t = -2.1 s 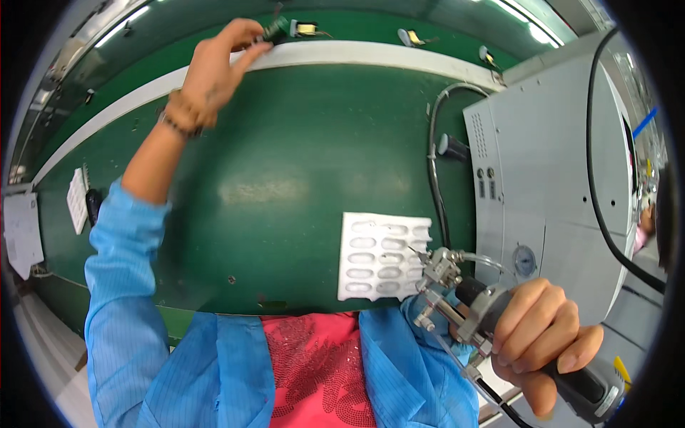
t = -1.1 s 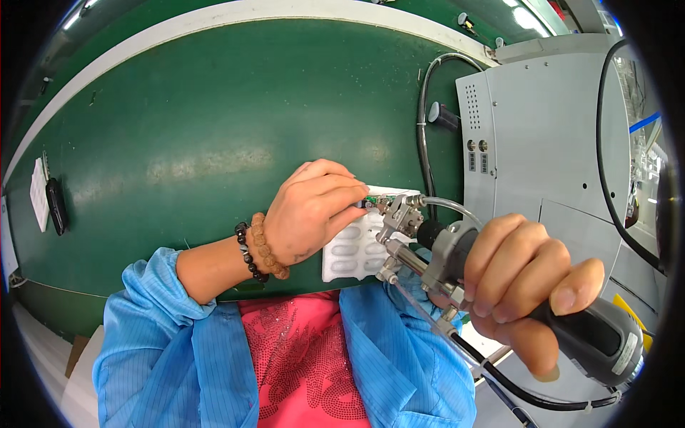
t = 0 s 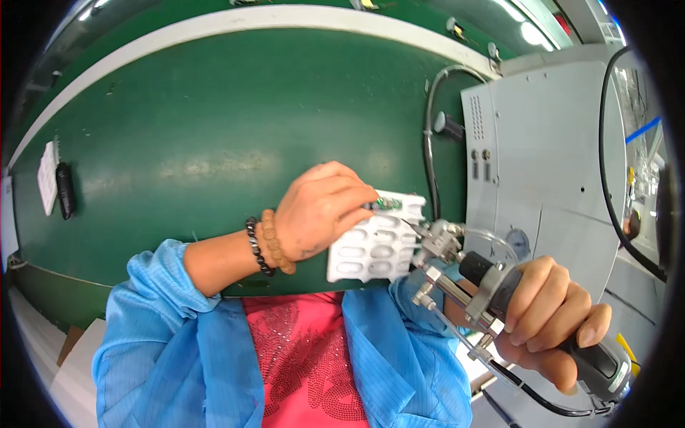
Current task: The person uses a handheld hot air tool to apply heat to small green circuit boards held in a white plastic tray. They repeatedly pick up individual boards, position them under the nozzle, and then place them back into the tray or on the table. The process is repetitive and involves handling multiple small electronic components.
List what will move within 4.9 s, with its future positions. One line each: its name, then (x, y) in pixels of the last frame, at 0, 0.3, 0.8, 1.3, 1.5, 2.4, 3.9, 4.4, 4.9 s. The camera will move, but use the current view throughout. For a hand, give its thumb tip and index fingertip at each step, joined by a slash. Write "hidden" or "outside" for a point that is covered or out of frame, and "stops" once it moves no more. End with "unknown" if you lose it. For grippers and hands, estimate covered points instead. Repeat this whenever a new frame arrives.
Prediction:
handheld grey power tool with metal nozzle: (508, 300) (514, 308) (517, 294) (510, 299) (510, 303) (462, 254) (518, 312) (515, 296) (512, 300)
white plastic tray: (375, 238) (335, 181) (308, 149) (308, 149) (319, 153) (364, 237) stops
small green circuit board module: (383, 204) (335, 107) outside stops
small green circuit board module: outside outside outside (299, 91) (317, 111) (369, 204) outside outside outside
small green circuit board module: (364, 3) (364, 3) (364, 3) (364, 3) (364, 3) hidden hidden outside (380, 181)
left hand: (366, 217)/(372, 196) (316, 122)/(314, 95) (221, 5)/outside (279, 109)/(292, 80) (298, 128)/(313, 105) (356, 220)/(362, 198) (270, 13)/(258, 8) (240, 4)/outside (344, 185)/(352, 159)
right hand: (554, 400)/(579, 342) (553, 388)/(574, 337) (546, 374)/(565, 319) (531, 387)/(560, 327) (530, 396)/(563, 334) (513, 384)/(549, 295) (552, 400)/(577, 348) (541, 378)/(563, 325) (534, 387)/(566, 343)

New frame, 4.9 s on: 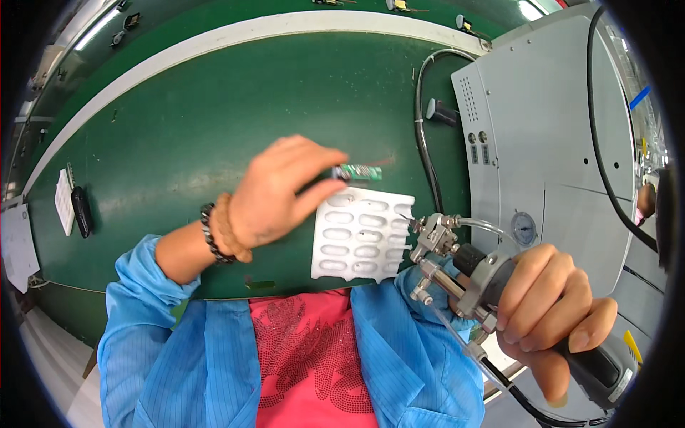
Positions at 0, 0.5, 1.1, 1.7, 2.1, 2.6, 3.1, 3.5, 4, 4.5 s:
handheld grey power tool with metal nozzle: (505, 291) (471, 272) (435, 233) (512, 311) (515, 306) (511, 295) (506, 293) (501, 300) (463, 249) (443, 223)
white plastic tray: (362, 235) (358, 240) (352, 239) (363, 242) (357, 232) (357, 232) (357, 232) (360, 238) (353, 235) (343, 230)
small green circuit board module: (358, 172) (372, 205) (364, 204) (373, 205) (337, 142) hidden hidden hidden hidden hidden
small green circuit board module: outside outside outside outside outside (259, 4) (329, 71) (376, 205) (368, 204) (362, 196)
left hand: (333, 181)/(337, 155) (356, 217)/(359, 195) (357, 220)/(360, 197) (358, 216)/(361, 196) (327, 153)/(325, 132) (248, 14)/outside (309, 80)/(310, 54) (360, 215)/(367, 196) (360, 219)/(366, 194) (357, 215)/(362, 191)
right hand: (529, 395)/(571, 343) (497, 419)/(551, 331) (482, 390)/(523, 279) (553, 427)/(586, 364) (551, 421)/(585, 355) (547, 399)/(571, 333) (539, 406)/(570, 333) (536, 423)/(575, 350) (531, 409)/(564, 290) (527, 384)/(540, 247)

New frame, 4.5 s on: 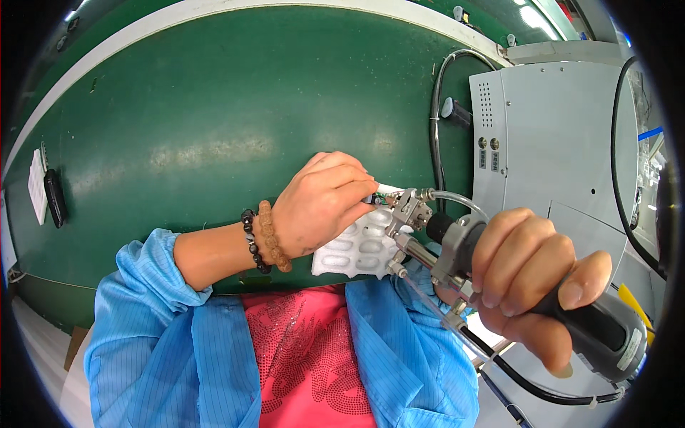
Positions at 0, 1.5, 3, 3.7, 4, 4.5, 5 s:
handheld grey power tool with metal nozzle: (487, 257) (521, 315) (514, 308) (489, 280) (485, 273) (513, 307) (518, 325)
white plastic tray: (358, 231) (377, 250) (378, 240) (365, 235) (364, 235) (363, 235) (371, 231)
small green circuit board module: hidden outside (408, 222) (386, 210) (383, 210) (375, 215) outside
left hand: (365, 211)/(374, 188) outside (368, 211)/(379, 190) (366, 216)/(373, 193) (367, 215)/(374, 194) (364, 211)/(369, 191) outside
right hand: (539, 389)/(566, 298) (546, 409)/(568, 354) (533, 410)/(564, 357) (530, 404)/(564, 328) (523, 399)/(554, 318) (540, 404)/(570, 348) (542, 419)/(570, 372)

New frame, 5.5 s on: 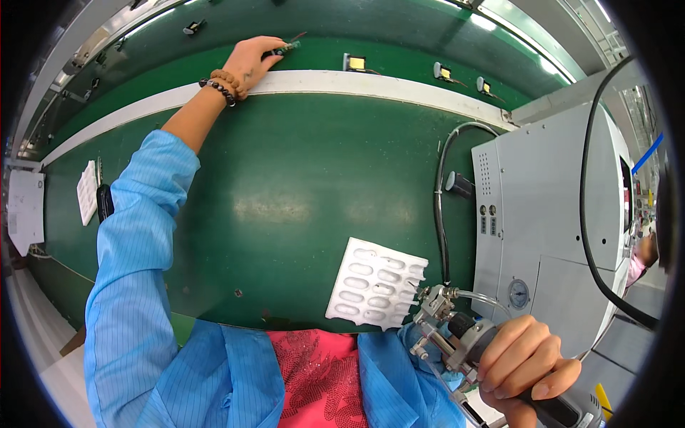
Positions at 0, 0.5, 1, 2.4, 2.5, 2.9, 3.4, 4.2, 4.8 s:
handheld grey power tool with metal nozzle: (492, 350) (484, 351) (464, 313) (497, 352) (497, 352) (497, 349) (495, 347) (459, 312) (447, 292)
small green circuit board module: (284, 48) (390, 246) (391, 263) (373, 157) (350, 64) (273, 9) stops
small green circuit board module: (355, 63) (355, 63) (355, 63) (355, 63) (336, 59) (283, 54) (395, 230) (388, 262) (390, 260)
left hand: (280, 55)/(286, 42) (369, 254)/(382, 237) (376, 271)/(386, 252) (358, 166)/(353, 153) (335, 77)/(326, 66) (279, 61)/(281, 44) (364, 228)/(376, 209) (375, 270)/(386, 254) (377, 269)/(389, 254)
right hand: outside/(542, 395) outside/(540, 403) (499, 426)/(531, 348) outside/(549, 382) outside/(547, 381) outside/(545, 383) outside/(542, 383) (494, 424)/(518, 345) (475, 394)/(505, 314)

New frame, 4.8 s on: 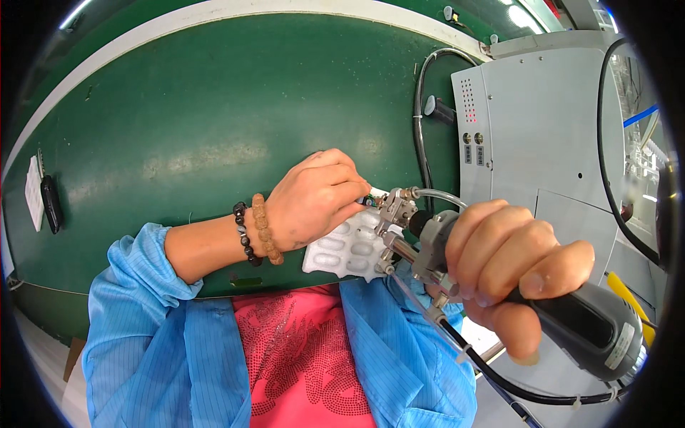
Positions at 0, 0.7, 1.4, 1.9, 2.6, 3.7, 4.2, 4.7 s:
handheld grey power tool with metal nozzle: (471, 255) (505, 317) (511, 296) (502, 293) (474, 262) (517, 315) (523, 306) (513, 303)
white plastic tray: (349, 233) (358, 230) (358, 230) (356, 235) (350, 235) (362, 237) (362, 237) (364, 243)
small green circuit board module: (372, 200) outside hidden hidden hidden hidden hidden hidden
small green circuit board module: hidden hidden (357, 65) (385, 209) (375, 204) outside outside hidden
small green circuit board module: outside outside outside outside outside outside outside (389, 200)
left hand: (354, 209)/(367, 191) outside (324, 78)/(333, 50) (357, 210)/(368, 188) (356, 212)/(367, 193) outside outside (359, 203)/(376, 190)
right hand: (511, 375)/(540, 286) (533, 410)/(560, 361) (533, 391)/(559, 337) (534, 393)/(562, 331) (518, 378)/(542, 294) (536, 386)/(553, 334) (536, 379)/(554, 327) (534, 395)/(563, 338)

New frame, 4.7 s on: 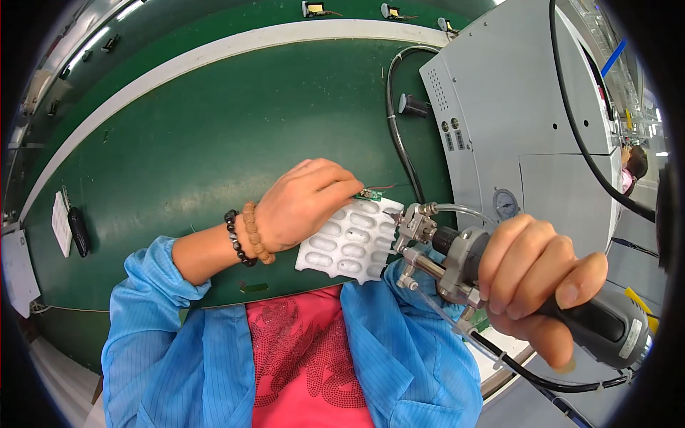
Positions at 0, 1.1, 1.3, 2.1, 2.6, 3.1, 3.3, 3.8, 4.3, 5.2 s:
handheld grey power tool with metal nozzle: (490, 264) (428, 237) (418, 225) (499, 294) (492, 267) (482, 260) (485, 270) (437, 234) (405, 214) (488, 268)
white plastic tray: (348, 238) (335, 235) (334, 235) (335, 237) (346, 229) (346, 229) (346, 229) (343, 237) (336, 234) (345, 229)
small green circuit board module: (368, 195) (351, 202) (352, 203) (353, 194) outside hidden hidden hidden hidden hidden
small green circuit board module: (314, 9) (314, 9) (314, 9) (314, 9) (314, 9) (301, 67) (353, 178) (356, 202) (352, 200) (299, 28)
left hand: (345, 204)/(356, 188) (345, 217)/(353, 193) (345, 216)/(353, 193) (341, 203)/(342, 180) (248, 18)/(245, 3) (287, 77)/(289, 60) (330, 187)/(339, 167) (345, 217)/(353, 195) (344, 215)/(353, 194) (285, 44)/(280, 33)
right hand: (543, 384)/(566, 299) (493, 375)/(508, 272) (482, 370)/(496, 256) (551, 402)/(572, 343) (540, 381)/(561, 307) (529, 361)/(550, 302) (530, 383)/(556, 313) (498, 377)/(517, 267) (457, 346)/(483, 237) (541, 365)/(556, 297)

